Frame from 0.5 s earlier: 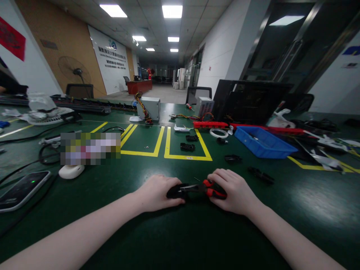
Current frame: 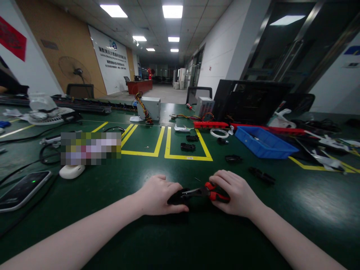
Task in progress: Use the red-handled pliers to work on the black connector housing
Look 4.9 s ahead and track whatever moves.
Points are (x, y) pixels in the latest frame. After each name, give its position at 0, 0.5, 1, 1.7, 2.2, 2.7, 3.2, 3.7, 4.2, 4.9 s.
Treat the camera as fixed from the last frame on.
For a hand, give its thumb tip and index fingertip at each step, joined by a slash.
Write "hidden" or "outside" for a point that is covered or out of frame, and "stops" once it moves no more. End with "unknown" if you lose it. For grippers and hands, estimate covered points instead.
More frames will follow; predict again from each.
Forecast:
red-handled pliers: (208, 193) (208, 195) (208, 191) (203, 186) (202, 187) (209, 183) (209, 186) (209, 188) (210, 191) (209, 200)
black connector housing: (178, 198) (177, 200) (177, 195) (170, 187) (175, 193) (181, 191) (187, 196) (188, 199) (185, 200) (185, 210)
left hand: (186, 210)/(179, 194) (187, 214)/(185, 196) (185, 203)/(183, 193) (182, 190)/(174, 190) (184, 204)/(182, 188) (186, 200)/(192, 179) (190, 206)/(192, 191) (190, 207)/(193, 193) (192, 210)/(193, 192) (196, 235)/(185, 210)
right hand: (214, 196)/(208, 182) (214, 198)/(208, 184) (215, 197)/(210, 185) (209, 195)/(206, 186) (208, 194)/(203, 180) (220, 184)/(208, 175) (208, 189)/(211, 182) (210, 186)/(211, 183) (213, 182)/(213, 187) (213, 190)/(212, 195)

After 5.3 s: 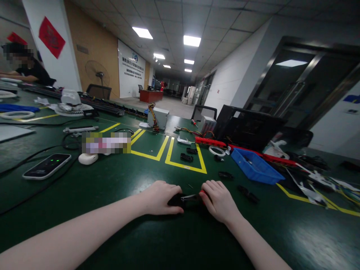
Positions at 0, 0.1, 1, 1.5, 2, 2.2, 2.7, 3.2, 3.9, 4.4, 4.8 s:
left hand: (182, 212)/(180, 197) (181, 210)/(180, 196) (182, 213)/(176, 200) (181, 211)/(181, 196) (181, 208)/(179, 198) (181, 209)/(179, 200) (180, 209)/(182, 194) (181, 207)/(184, 194) (181, 209)/(185, 194) (180, 207)/(188, 193) (181, 205)/(188, 191)
right hand: (200, 190)/(202, 195) (198, 191)/(202, 195) (198, 202)/(201, 199) (198, 202)/(201, 199) (197, 201)/(202, 200) (197, 202)/(202, 200) (198, 201)/(202, 199) stops

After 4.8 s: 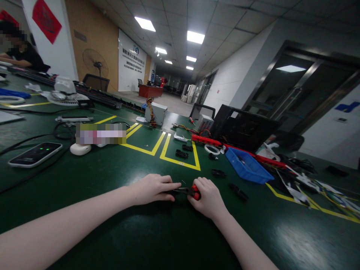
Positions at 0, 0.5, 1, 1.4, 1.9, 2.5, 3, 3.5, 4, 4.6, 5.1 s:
right hand: (191, 194)/(195, 192) (191, 195)/(194, 191) (191, 194)/(195, 194) (191, 195)/(195, 194) (191, 195)/(195, 194) (190, 194)/(195, 194) (191, 191)/(196, 190) (191, 190)/(193, 186) (188, 193)/(194, 189) (187, 191)/(194, 192) (193, 183)/(194, 191)

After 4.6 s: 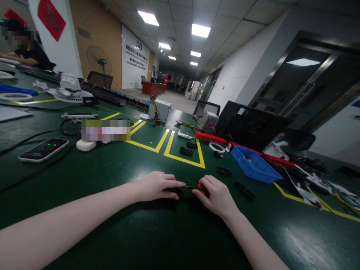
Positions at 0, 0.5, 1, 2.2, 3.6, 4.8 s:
black connector housing: (174, 191) (172, 188) (172, 186) (169, 178) (170, 179) (170, 181)
left hand: (177, 198)/(186, 185) (176, 196)/(184, 183) (177, 197)/(186, 185) (176, 183)/(182, 174) (177, 187)/(182, 179) (177, 190)/(182, 176)
right hand: (192, 189)/(199, 190) (198, 181)/(199, 189) (201, 181)/(199, 186) (204, 185)/(202, 175) (204, 185)/(200, 176) (202, 188)/(198, 179)

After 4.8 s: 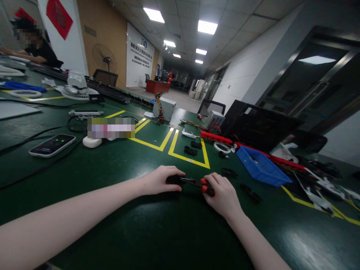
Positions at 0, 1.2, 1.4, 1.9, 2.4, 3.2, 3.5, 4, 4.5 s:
red-handled pliers: (201, 184) (202, 185) (202, 185) (201, 185) (198, 190) (199, 187) (199, 186) (200, 185) (214, 180)
left hand: (182, 190)/(187, 176) (183, 192)/(174, 182) (182, 190)/(178, 178) (183, 192)/(185, 174) (177, 200)/(183, 186) (179, 195)/(185, 180) (179, 193)/(184, 179) (178, 195)/(182, 181) (153, 144)/(152, 124)
right hand: (207, 188)/(203, 180) (208, 189)/(204, 181) (207, 189)/(204, 181) (206, 189)/(204, 181) (205, 193)/(201, 185) (204, 191)/(201, 184) (204, 190)/(200, 182) (204, 189)/(201, 180) (210, 179)/(216, 174)

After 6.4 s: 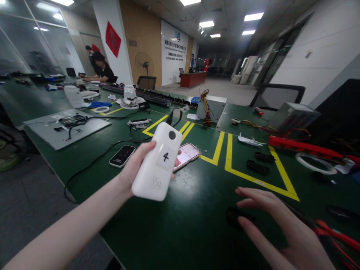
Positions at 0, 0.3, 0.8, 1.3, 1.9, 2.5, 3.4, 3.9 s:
white power bank with cables: (158, 162) (161, 214) (181, 224) (187, 224) (160, 223) (149, 223) (153, 211) (145, 209)
left hand: (156, 140)/(176, 146) (155, 181)/(185, 185) (170, 190)/(171, 166) (174, 208)/(178, 174) (152, 199)/(152, 183) (142, 196)/(137, 193) (131, 180)/(131, 183) (137, 152)/(136, 152)
right hand: (246, 221)/(239, 194) (183, 208)/(191, 169) (177, 225)/(172, 185) unknown

